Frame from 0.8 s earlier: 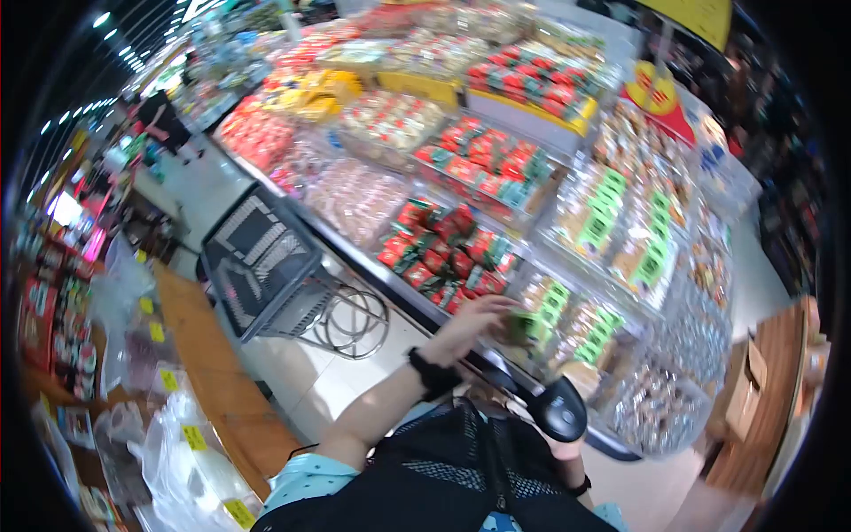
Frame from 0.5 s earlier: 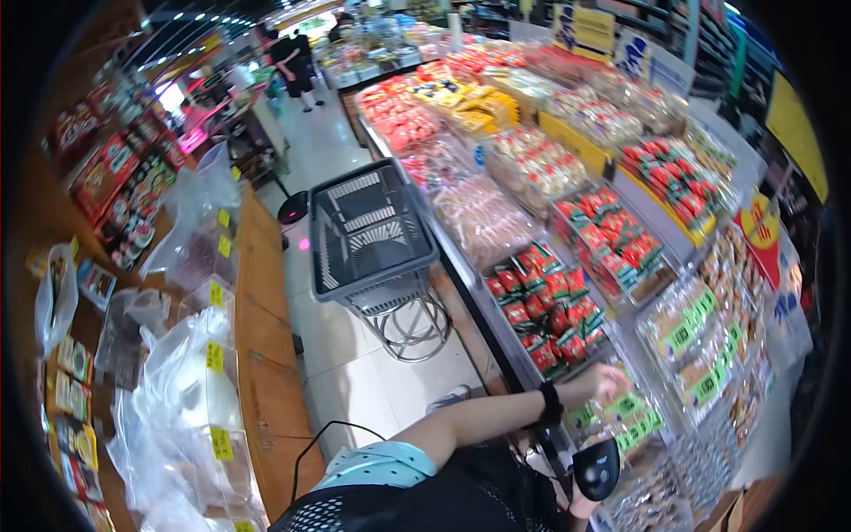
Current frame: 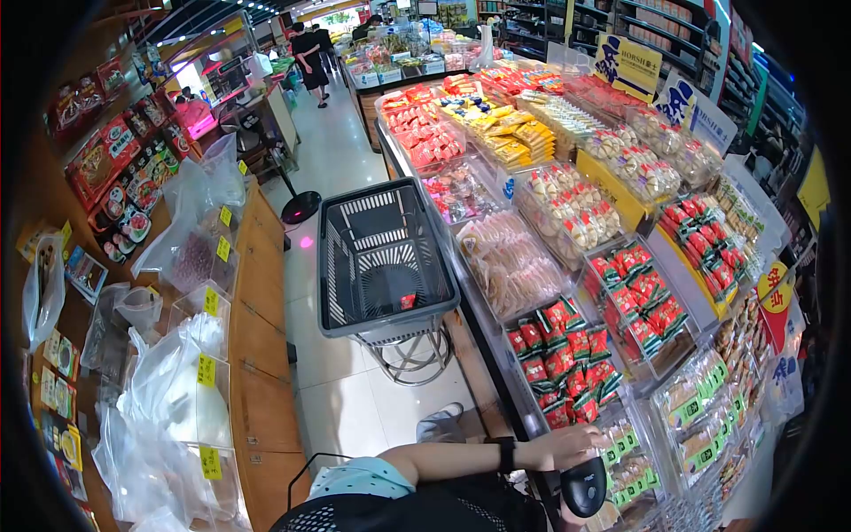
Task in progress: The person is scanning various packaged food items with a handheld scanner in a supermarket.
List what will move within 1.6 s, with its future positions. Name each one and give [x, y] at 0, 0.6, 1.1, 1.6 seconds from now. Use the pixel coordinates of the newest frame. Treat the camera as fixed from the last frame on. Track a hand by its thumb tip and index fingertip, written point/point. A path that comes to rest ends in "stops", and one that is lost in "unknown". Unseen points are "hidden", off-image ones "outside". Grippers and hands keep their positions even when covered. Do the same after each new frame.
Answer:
black handheld barcode scanner: [582, 485] [492, 362] [487, 338] [481, 319]
left hand: [584, 452]/[601, 434] [401, 248]/[398, 241] [427, 302]/[416, 287] [407, 271]/[407, 269]
right hand: [561, 473]/[593, 452] [469, 367]/[495, 350] [473, 339]/[492, 330] [466, 323]/[486, 309]

